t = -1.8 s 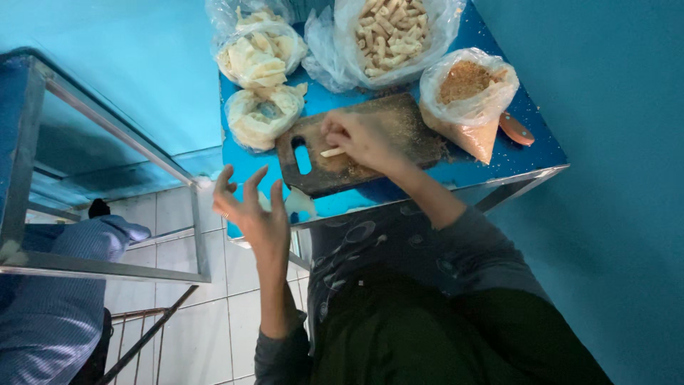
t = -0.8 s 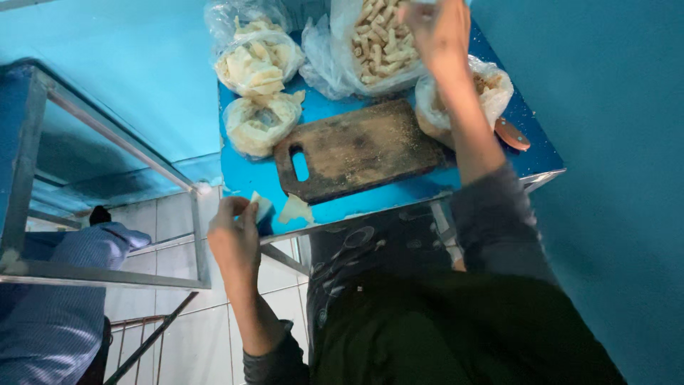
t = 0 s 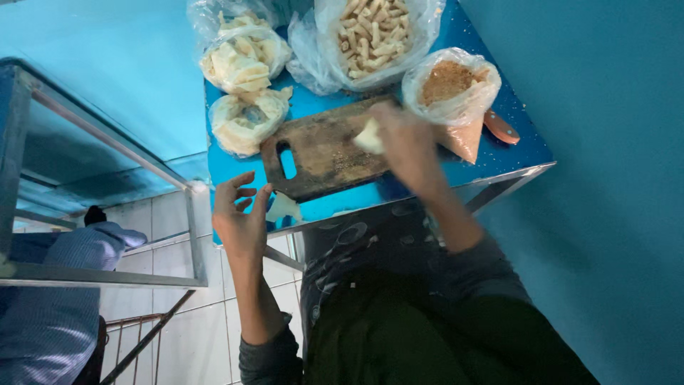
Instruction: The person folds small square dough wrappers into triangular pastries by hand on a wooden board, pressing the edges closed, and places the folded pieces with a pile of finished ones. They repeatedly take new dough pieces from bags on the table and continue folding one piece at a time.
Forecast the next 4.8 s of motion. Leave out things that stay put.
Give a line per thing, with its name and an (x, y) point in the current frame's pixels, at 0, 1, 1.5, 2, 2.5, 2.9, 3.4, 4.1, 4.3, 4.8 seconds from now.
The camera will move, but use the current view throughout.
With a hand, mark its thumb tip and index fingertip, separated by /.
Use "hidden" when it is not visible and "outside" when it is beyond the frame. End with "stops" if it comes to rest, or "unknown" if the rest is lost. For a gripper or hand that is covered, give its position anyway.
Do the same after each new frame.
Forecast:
pale dough wrapper: (369, 137) (324, 160) (328, 163) (326, 152) (340, 165) (368, 151) (310, 155) (306, 155) (307, 156) (300, 152)
pale dough wrapper: hidden hidden hidden hidden hidden (294, 201) (237, 246) (290, 202) (292, 204) (272, 219)
left hand: (271, 187)/(251, 173) (305, 158)/(304, 147) (312, 166)/(310, 146) (323, 178)/(306, 130) (335, 175)/(310, 128) (289, 204)/(279, 176) (228, 243)/(219, 224) (282, 195)/(276, 180) (284, 198)/(279, 184) (264, 213)/(259, 201)
right hand: (376, 131)/(371, 113) (322, 167)/(318, 142) (343, 151)/(341, 132) (335, 169)/(331, 152) (350, 161)/(352, 146) (378, 142)/(376, 135) (315, 171)/(309, 155) (316, 156)/(312, 137) (319, 158)/(322, 143) (311, 143)/(315, 131)

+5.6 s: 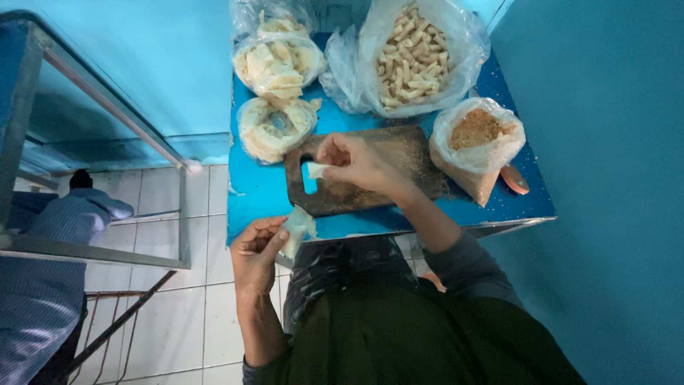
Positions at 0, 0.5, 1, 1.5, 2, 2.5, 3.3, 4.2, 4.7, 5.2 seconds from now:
pale dough wrapper: (317, 170) (336, 170) (337, 175) (335, 182) (338, 181) (337, 180) (341, 175) (333, 183) (333, 176) (385, 180)
pale dough wrapper: (292, 240) (295, 242) (294, 247) (294, 249) (294, 249) (291, 250) (291, 249) (289, 252) (293, 249) (337, 196)
left hand: (286, 233)/(282, 220) (289, 236)/(285, 223) (286, 239)/(284, 227) (287, 243)/(284, 229) (287, 243)/(284, 230) (284, 244)/(280, 232) (284, 244)/(280, 231) (282, 247)/(277, 235) (286, 244)/(282, 231) (335, 191)/(340, 175)
right hand: (322, 175)/(321, 158) (341, 160)/(342, 151) (339, 182)/(329, 161) (339, 182)/(323, 177) (338, 177)/(329, 167) (343, 182)/(332, 172) (336, 174)/(338, 164) (333, 184)/(324, 169) (338, 183)/(326, 163) (386, 174)/(382, 157)

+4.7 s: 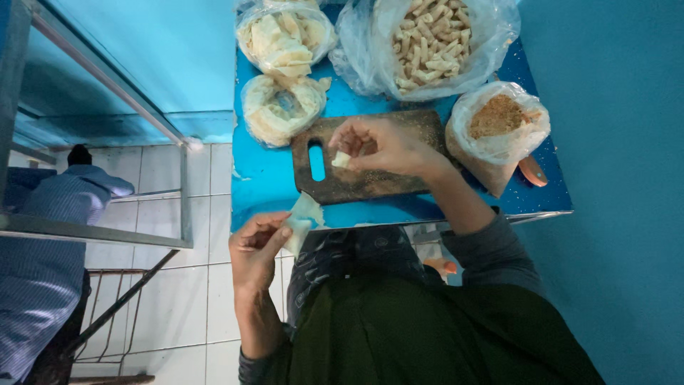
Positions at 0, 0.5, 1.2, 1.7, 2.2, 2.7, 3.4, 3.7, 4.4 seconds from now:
pale dough wrapper: (341, 159) (396, 165) (412, 158) (423, 153) (415, 150) (381, 184) (384, 192) (391, 177) (332, 183)
pale dough wrapper: (297, 235) (346, 181) (363, 193) (348, 165) (353, 164) (348, 162) stops
left hand: (289, 230)/(285, 216) (344, 175)/(350, 159) (358, 187)/(371, 174) (342, 162)/(341, 142) (333, 158)/(332, 145) (376, 191)/(369, 182) (366, 196)/(370, 193) (332, 193)/(334, 180) (307, 188)/(304, 176)
right hand: (346, 167)/(334, 145) (398, 158)/(395, 140) (397, 172)/(398, 143) (359, 171)/(360, 151) (419, 153)/(414, 132) (388, 184)/(388, 165) (396, 190)/(402, 163) (396, 176)/(405, 152) (335, 200)/(337, 174)

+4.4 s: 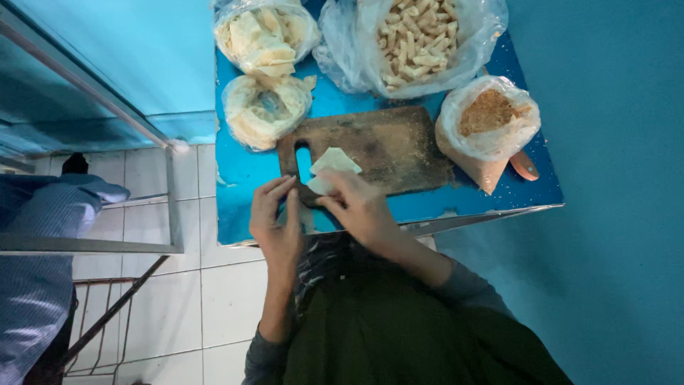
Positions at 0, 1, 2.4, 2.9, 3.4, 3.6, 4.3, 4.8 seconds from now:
pale dough wrapper: (320, 185) (344, 189) (336, 192) stops
left hand: (294, 191)/(290, 179) (342, 193)/(335, 183) (324, 186)/(318, 176) (323, 190)/(319, 175) (321, 189)/(316, 180) (321, 189)/(318, 180) (317, 192)/(317, 185) (319, 181)/(317, 176)
right hand: (324, 203)/(325, 176) (336, 151)/(324, 131) (345, 124)/(317, 131) (367, 153)/(348, 132) (348, 161)/(331, 144) (298, 131)/(270, 120) (348, 184)/(330, 175) (472, 113)/(476, 90)

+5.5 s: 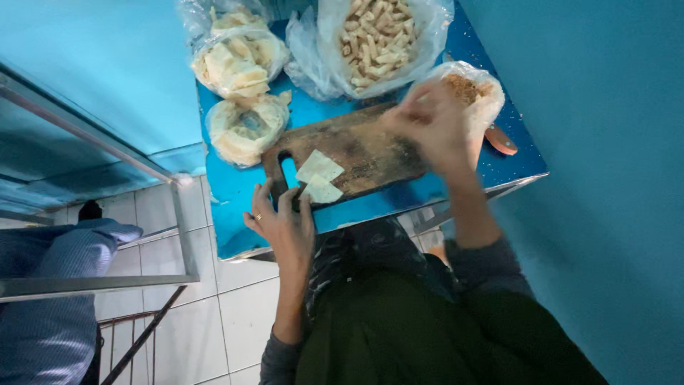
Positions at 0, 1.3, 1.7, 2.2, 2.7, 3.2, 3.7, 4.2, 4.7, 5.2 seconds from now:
left hand: (305, 198)/(295, 190) (312, 198)/(309, 184) (317, 197)/(313, 188) (317, 199)/(314, 195) (316, 206)/(311, 197) (314, 204)/(303, 196) (315, 200)/(313, 195) (319, 186)/(307, 182) (315, 189)/(311, 186) (317, 185)/(310, 178)
right hand: (387, 125)/(405, 110) (336, 199)/(332, 179) (336, 197)/(333, 178) (328, 194)/(326, 183) (324, 191)/(326, 179) (327, 192)/(330, 184) (327, 197)/(331, 186) (327, 186)/(326, 179) (326, 190)/(327, 178) (323, 180)/(324, 173)

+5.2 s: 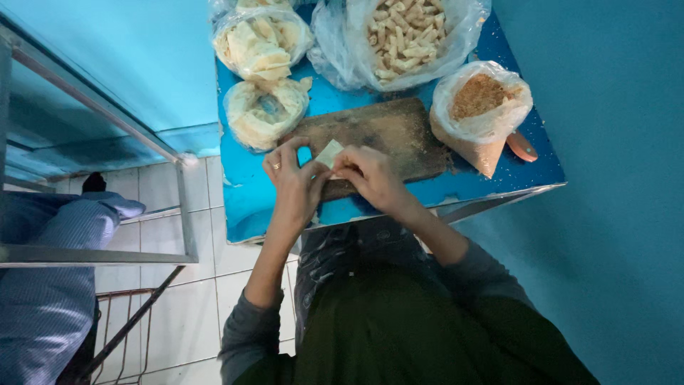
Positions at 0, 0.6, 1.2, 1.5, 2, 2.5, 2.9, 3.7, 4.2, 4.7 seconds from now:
pale dough wrapper: (333, 175) (337, 171) (339, 170) (334, 167) (327, 168) (345, 166) (353, 181) (343, 182) hidden hidden
left hand: (330, 175)/(324, 168) (328, 172)/(324, 168) (327, 174)/(326, 167) (321, 166)/(322, 156) (326, 175)/(320, 154) (324, 177)/(322, 167) (345, 190)/(338, 175) (351, 190)/(347, 173) (316, 174)/(306, 163) (322, 169)/(311, 167)
right hand: (337, 171)/(339, 164) (337, 166)/(339, 159) (338, 164)/(339, 156) (338, 163)/(340, 158) (337, 173)/(337, 165) (356, 159)/(355, 138) (362, 179)/(356, 159) (358, 185)/(358, 167) (467, 48)/(478, 18) (461, 114)/(463, 98)

